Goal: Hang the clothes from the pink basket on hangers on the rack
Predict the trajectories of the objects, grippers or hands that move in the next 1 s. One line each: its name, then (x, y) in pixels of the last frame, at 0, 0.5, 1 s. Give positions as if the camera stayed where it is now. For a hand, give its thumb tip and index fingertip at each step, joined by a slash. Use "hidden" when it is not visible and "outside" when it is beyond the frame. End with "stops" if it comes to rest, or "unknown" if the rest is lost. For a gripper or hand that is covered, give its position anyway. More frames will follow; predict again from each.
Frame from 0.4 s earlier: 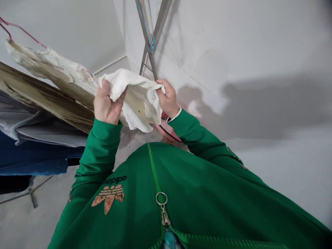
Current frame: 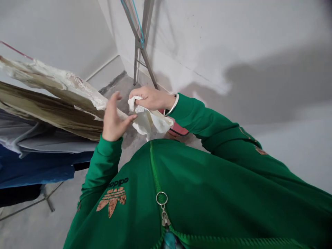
white textured garment: (149, 120) (135, 120) (127, 118)
left hand: (135, 114)/(121, 98) (127, 99)/(124, 102) (88, 107)/(87, 108)
right hand: (132, 102)/(131, 105) (153, 127)/(141, 116) (156, 102)/(156, 103)

